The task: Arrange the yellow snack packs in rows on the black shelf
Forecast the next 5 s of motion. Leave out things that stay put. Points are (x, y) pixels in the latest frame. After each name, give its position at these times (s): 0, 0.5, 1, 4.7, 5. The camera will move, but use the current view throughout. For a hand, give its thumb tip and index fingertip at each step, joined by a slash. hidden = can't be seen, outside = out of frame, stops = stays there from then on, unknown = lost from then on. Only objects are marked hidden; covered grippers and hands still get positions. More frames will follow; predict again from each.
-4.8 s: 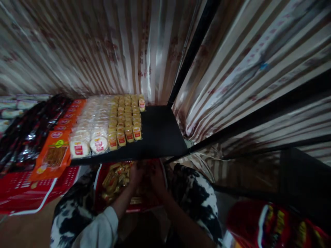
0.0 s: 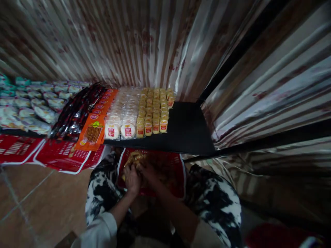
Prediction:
yellow snack pack: hidden (163, 157) (179, 116) (168, 105) (168, 105)
left hand: (136, 169)/(136, 165) (161, 171)/(162, 164) (185, 125)/(181, 119) (148, 179)/(151, 176) (159, 184)/(165, 179)

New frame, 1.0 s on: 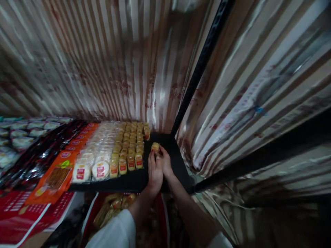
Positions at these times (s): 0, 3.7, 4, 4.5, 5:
yellow snack pack: (155, 147) (146, 136) stops
left hand: (156, 158)/(154, 152) (120, 238)/(125, 231) (134, 244)/(142, 233) (130, 236)/(135, 231) (149, 197)/(148, 190)

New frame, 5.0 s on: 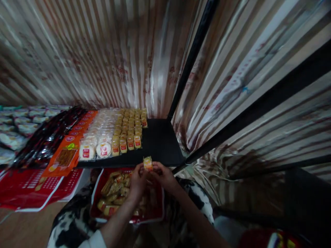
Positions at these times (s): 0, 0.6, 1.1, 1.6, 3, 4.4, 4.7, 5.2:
yellow snack pack: (148, 163) (149, 127) (145, 124) stops
yellow snack pack: hidden hidden hidden hidden hidden (155, 145) (149, 130) (145, 128)
left hand: (147, 168)/(147, 164) (153, 136)/(149, 132) (150, 132)/(146, 128) (151, 132)/(148, 128) (131, 199)/(135, 192) (152, 151)/(151, 143) (152, 142)/(149, 137) (150, 138)/(146, 134)
right hand: (150, 172)/(149, 165) (150, 132)/(150, 129) (147, 129)/(147, 124) unknown

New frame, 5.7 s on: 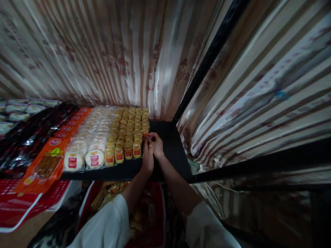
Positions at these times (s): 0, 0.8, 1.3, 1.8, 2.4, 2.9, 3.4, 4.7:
yellow snack pack: hidden hidden hidden hidden hidden (143, 198) (145, 184) (148, 137)
left hand: (150, 144)/(148, 138) (152, 153)/(152, 147) (122, 211)/(126, 211) (120, 212)/(127, 203) (125, 204)/(122, 203) (133, 195)/(133, 188) (149, 189)/(143, 178) (153, 150)/(149, 143)
right hand: (148, 137)/(148, 136) (153, 140)/(152, 137) (136, 207)/(134, 205) (133, 218)/(127, 214) (130, 219)/(128, 205) (143, 199)/(145, 191) (151, 185)/(148, 179) (148, 142)/(150, 136)

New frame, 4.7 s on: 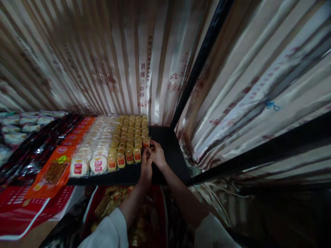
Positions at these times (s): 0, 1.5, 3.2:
left hand: (152, 155)/(148, 148) (152, 155)/(150, 148) (120, 214)/(124, 202)
right hand: (148, 147)/(149, 142) (149, 148)/(151, 144) (126, 204)/(124, 205)

